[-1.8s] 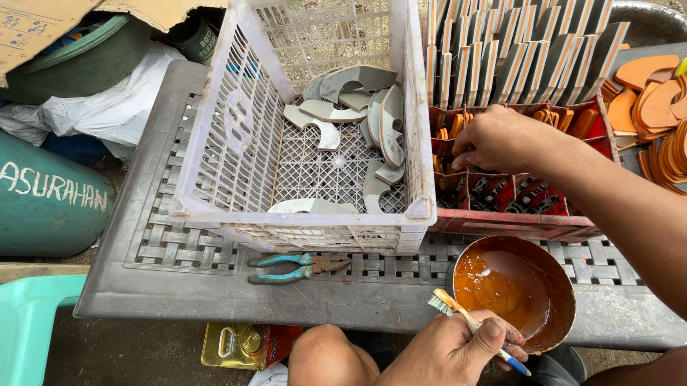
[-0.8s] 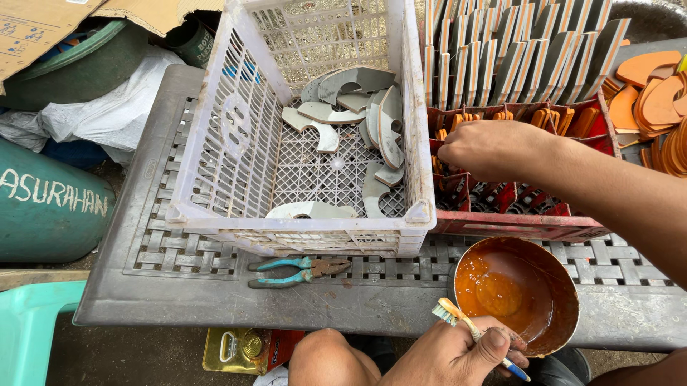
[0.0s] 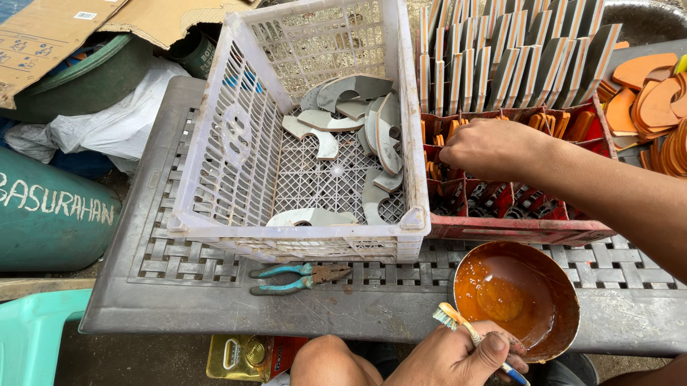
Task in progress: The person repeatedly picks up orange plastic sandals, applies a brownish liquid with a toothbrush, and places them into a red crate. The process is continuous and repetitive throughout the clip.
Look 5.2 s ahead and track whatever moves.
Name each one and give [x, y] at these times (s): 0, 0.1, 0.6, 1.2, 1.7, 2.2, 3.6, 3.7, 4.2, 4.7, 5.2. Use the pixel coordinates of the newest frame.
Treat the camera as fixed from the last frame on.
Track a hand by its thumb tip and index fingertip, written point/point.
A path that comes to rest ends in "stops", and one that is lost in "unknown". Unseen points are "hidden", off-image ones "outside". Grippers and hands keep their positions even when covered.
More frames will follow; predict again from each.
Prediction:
toothbrush with blue and white handle: [478, 341] [477, 341] [479, 341] [479, 344] [481, 346] [480, 346] outside outside outside [682, 208] outside
curved orange sandal pieces: hidden hidden hidden hidden hidden hidden outside outside outside [571, 269] [522, 309]
curved orange sandal piece: hidden hidden hidden hidden hidden hidden hidden hidden outside [640, 229] [635, 346]
left hand: [502, 334]/[513, 357] [500, 335]/[514, 359] [502, 336]/[515, 360] [501, 337]/[514, 356] [506, 341]/[517, 363] [506, 342]/[514, 367] [686, 296]/outside [684, 267]/outside outside [561, 267]/[565, 266] [509, 302]/[537, 298]
right hand: [454, 158]/[454, 156] [460, 150]/[455, 155] [454, 150]/[455, 146] [435, 174]/[427, 167] [438, 173]/[441, 161] [451, 168]/[439, 169] outside outside outside [629, 226]/outside outside/[674, 313]

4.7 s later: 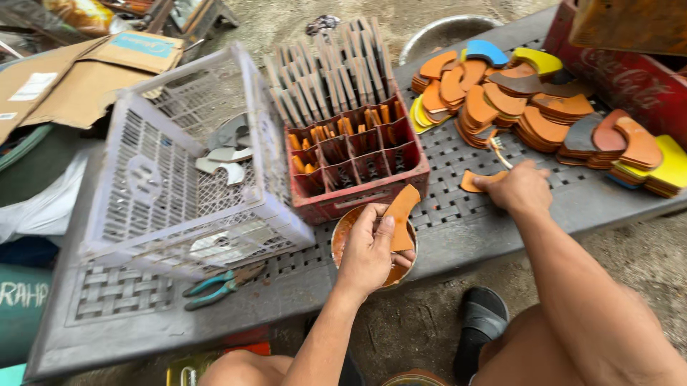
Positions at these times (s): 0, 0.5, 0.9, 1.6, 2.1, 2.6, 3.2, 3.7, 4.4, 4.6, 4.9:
toothbrush with blue and white handle: [502, 159] [486, 211] [501, 253] [529, 272] [512, 226] [395, 236] [403, 240] [418, 239] [399, 285] [424, 244] [439, 174]
curved orange sandal pieces: [401, 216] [373, 253] [420, 305] [479, 307] [465, 302] [313, 282] [343, 290] [431, 337] [395, 315] [387, 324] [338, 233]
curved orange sandal piece: [480, 181] [440, 253] hidden hidden hidden hidden hidden hidden hidden hidden hidden
left hand: [390, 215]/[402, 216] [361, 251]/[383, 243] [409, 303]/[412, 283] [481, 350]/[461, 322] [466, 336]/[449, 322] [312, 305]/[310, 290] [344, 307]/[344, 300] [429, 363]/[422, 346] [396, 346]/[386, 325] [381, 355]/[374, 328] [325, 254]/[334, 235]
right hand: [473, 181]/[529, 172] [472, 234]/[465, 225] [460, 273]/[451, 228] [492, 290]/[493, 260] [516, 243]/[506, 216] [413, 245]/[404, 232] [426, 254]/[404, 244] [451, 252]/[433, 240] [422, 283]/[407, 277] [465, 235]/[447, 246] [466, 187]/[461, 164]

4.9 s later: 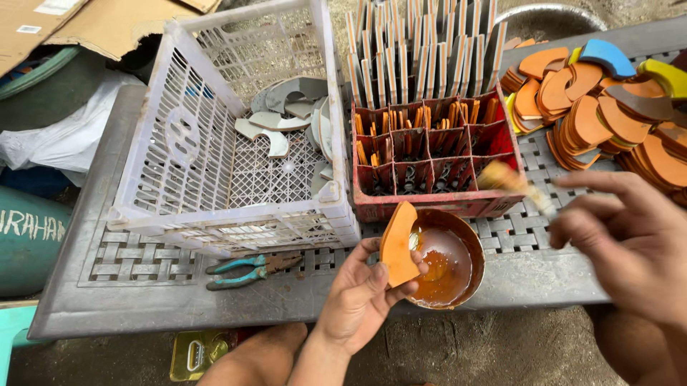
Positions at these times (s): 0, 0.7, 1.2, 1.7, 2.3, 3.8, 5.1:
toothbrush with blue and white handle: [531, 195] [455, 234] [497, 187] [461, 235] [490, 186] [498, 246] [486, 217]
curved orange sandal pieces: [398, 244] [417, 246] [413, 249] [433, 208] [429, 222] [435, 238] [425, 255]
left hand: [381, 268]/[389, 244] [398, 268]/[404, 241] [403, 272]/[406, 242] [436, 240]/[408, 196] [426, 250]/[408, 213] [435, 265]/[448, 230] [414, 271]/[446, 263]
right hand: [569, 219]/[563, 189] [475, 251]/[467, 229] [505, 206]/[505, 181] [484, 250]/[478, 230] [508, 215]/[503, 195] [450, 280]/[453, 240] [499, 238]/[491, 212]

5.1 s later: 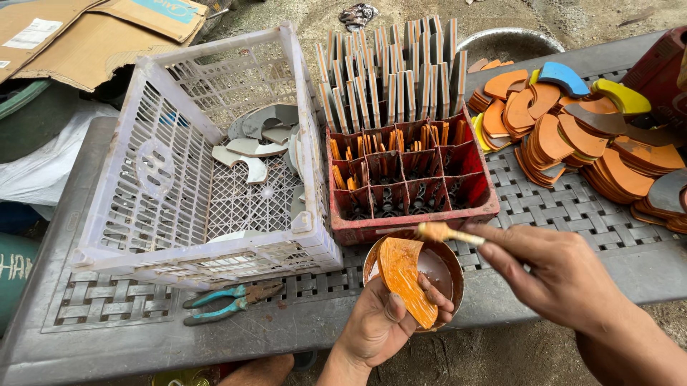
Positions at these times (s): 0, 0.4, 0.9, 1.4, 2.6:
toothbrush with blue and white handle: [464, 237] [443, 250] [445, 250] [443, 270] [469, 231]
curved orange sandal pieces: [406, 279] [415, 286] [404, 258] stops
left hand: [394, 296]/[427, 285] [406, 305]/[433, 288] [410, 282]/[389, 253] stops
right hand: [478, 258]/[469, 232] [464, 264]/[452, 237] [469, 269]/[466, 239] [468, 268]/[460, 245] [478, 252]/[477, 231]

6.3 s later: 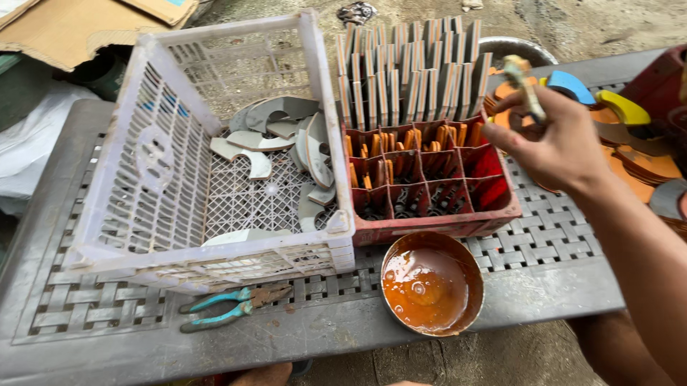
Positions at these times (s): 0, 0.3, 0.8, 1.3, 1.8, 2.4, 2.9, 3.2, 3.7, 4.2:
toothbrush with blue and white handle: [528, 94] [614, 142] [548, 134] [553, 123] [558, 124] [529, 211] [525, 225] [544, 223] [532, 233] [463, 252]
curved orange sandal pieces: hidden hidden [550, 144] [544, 144] [550, 144] [472, 244] [480, 262] [491, 277] [478, 289] [412, 263]
right hand: [493, 138]/[504, 125] [580, 173]/[593, 164] [541, 165]/[560, 156] [541, 161]/[560, 154] [544, 162]/[562, 152] [483, 249]/[479, 251] [480, 256]/[475, 222] [511, 252]/[481, 221] [505, 260]/[469, 230] [490, 275]/[480, 247]

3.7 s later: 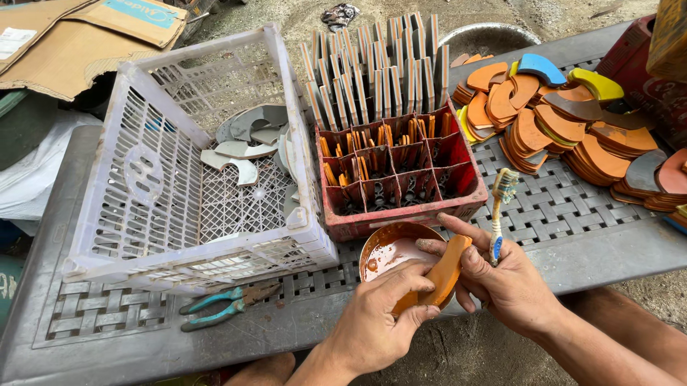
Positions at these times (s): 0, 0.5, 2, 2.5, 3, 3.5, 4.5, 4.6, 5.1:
toothbrush with blue and white handle: [497, 218] [440, 241] [424, 336] [456, 247] [413, 283] [440, 223] [420, 284] [434, 259] [434, 271]
curved orange sandal pieces: [441, 276] [367, 254] [360, 248] [376, 258] [387, 264] [382, 266] [389, 262] [387, 261] [391, 265]
left hand: [437, 312]/[429, 288] [371, 301]/[359, 277] [366, 290]/[355, 265] [363, 280]/[370, 252] [368, 290]/[376, 259] [367, 294]/[375, 263] [394, 302]/[364, 254] stops
right hand: [468, 247]/[441, 219] [465, 262]/[457, 236] [459, 338]/[447, 335] [497, 276]/[492, 230] [444, 277]/[432, 252] [452, 256]/[447, 231] [461, 296]/[438, 270] [470, 279]/[453, 255] [465, 279]/[449, 255]

